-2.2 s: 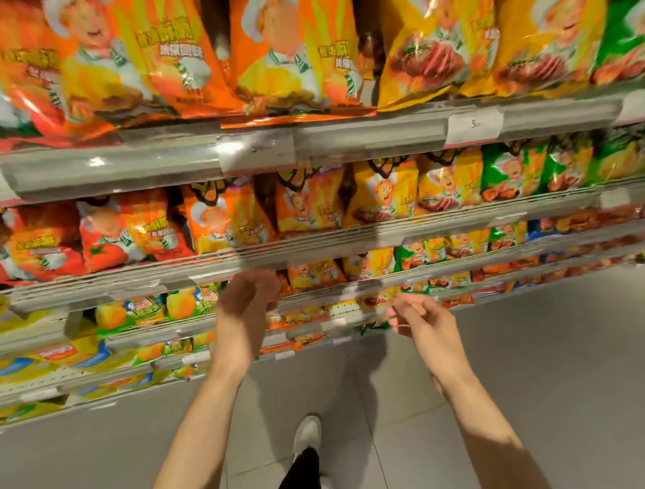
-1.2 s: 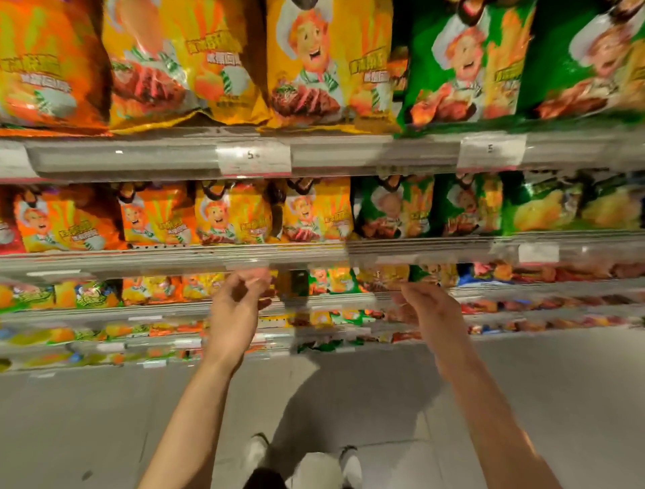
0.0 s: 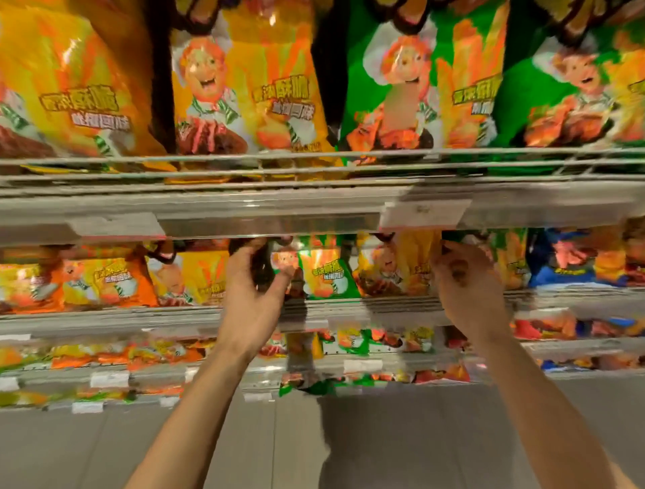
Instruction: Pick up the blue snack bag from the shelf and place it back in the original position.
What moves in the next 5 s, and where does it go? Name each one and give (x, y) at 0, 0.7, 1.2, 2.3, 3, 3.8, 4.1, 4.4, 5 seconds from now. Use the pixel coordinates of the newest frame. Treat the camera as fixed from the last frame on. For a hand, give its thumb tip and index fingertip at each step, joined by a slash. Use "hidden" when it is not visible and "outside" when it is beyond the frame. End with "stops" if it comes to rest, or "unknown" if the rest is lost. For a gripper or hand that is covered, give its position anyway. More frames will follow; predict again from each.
green potato-stick snack bag: (313, 267) (308, 244) (311, 247) (355, 286) (428, 253) (409, 245) (403, 236) (386, 233) (388, 238)
yellow potato-stick snack bag: (396, 264) (390, 244) (391, 246) hidden (351, 249) (305, 266) (300, 256) (296, 255) (298, 260)
left hand: (291, 267)/(272, 245) (302, 259)/(260, 215) (305, 251)/(250, 207) (331, 296)/(299, 234) (353, 251)/(308, 219) (324, 266)/(298, 217) (313, 252)/(289, 219) (308, 250)/(286, 223) (317, 255)/(291, 217)
right hand: (437, 254)/(433, 261) (402, 241)/(433, 220) (405, 243)/(430, 220) (382, 271)/(364, 247) (455, 249)/(484, 220) (434, 239)/(457, 218) (425, 227)/(446, 205) (400, 236)/(438, 204) (427, 238)/(471, 204)

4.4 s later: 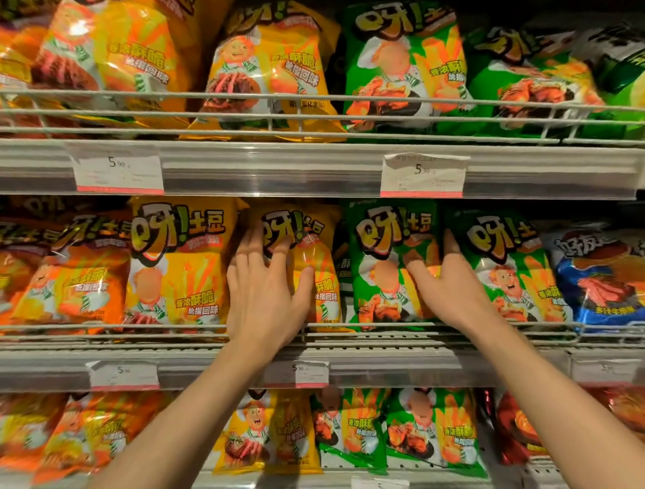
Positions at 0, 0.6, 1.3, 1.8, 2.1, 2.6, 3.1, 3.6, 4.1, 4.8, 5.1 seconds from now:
green potato-stick snack bag: (393, 264) (395, 267) (395, 267) (407, 286) stops
yellow potato-stick snack bag: (294, 265) (295, 268) (296, 266) (304, 280) stops
left hand: (308, 265)/(287, 244) (317, 268)/(292, 238) (318, 268)/(291, 239) (316, 270)/(290, 237) (317, 270)/(291, 237) (307, 257)/(288, 257) (234, 205)/(257, 189) (411, 82)/(427, 101) outside outside outside
right hand: (408, 255)/(443, 231) (438, 255)/(476, 224) (407, 258)/(435, 217) (419, 268)/(442, 241) (447, 273)/(485, 255) (461, 274)/(488, 261) (519, 284)/(522, 279) outside outside outside outside

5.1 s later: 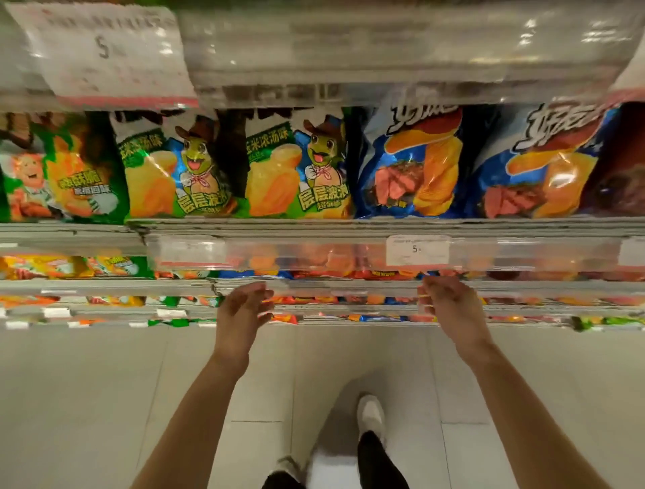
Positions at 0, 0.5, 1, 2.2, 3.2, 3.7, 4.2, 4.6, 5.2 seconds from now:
red chip bag: (391, 271) (391, 271) (384, 269) (303, 279) (217, 278) (208, 281) (235, 246) (256, 237) (254, 249)
blue chip bag: (252, 268) (252, 268) (252, 268) (252, 268) (270, 260) (263, 249) (346, 244) (336, 238) (376, 243)
left hand: (259, 294)/(267, 288) (327, 255)/(313, 234) (330, 251)/(317, 226) (295, 259)/(281, 242) (206, 277)/(196, 263) (193, 285)/(186, 273) (223, 249)/(205, 232) (245, 241)/(214, 216) (275, 253)/(265, 222)
right hand: (426, 286)/(419, 287) (395, 250)/(421, 240) (392, 251)/(420, 231) (325, 257)/(328, 234) (270, 246)/(285, 261) (273, 242)/(278, 227) (373, 233)/(368, 239) (361, 230)/(357, 225) (398, 245)/(407, 225)

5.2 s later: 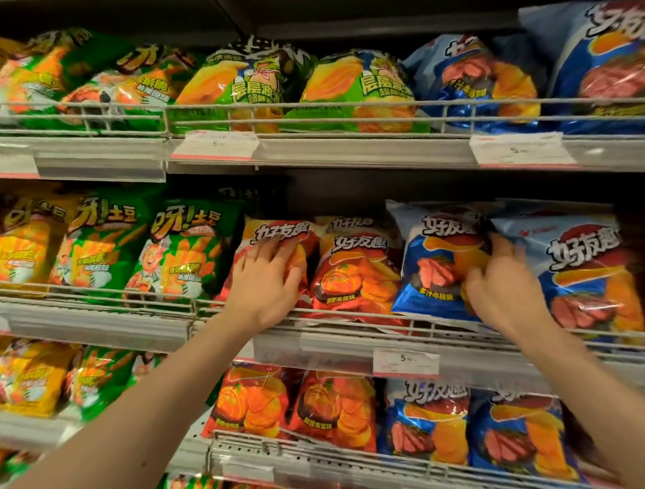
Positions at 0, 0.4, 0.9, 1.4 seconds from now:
right hand: (476, 268)/(480, 247) (432, 271)/(429, 240) (407, 276)/(421, 240) (408, 276)/(424, 241)

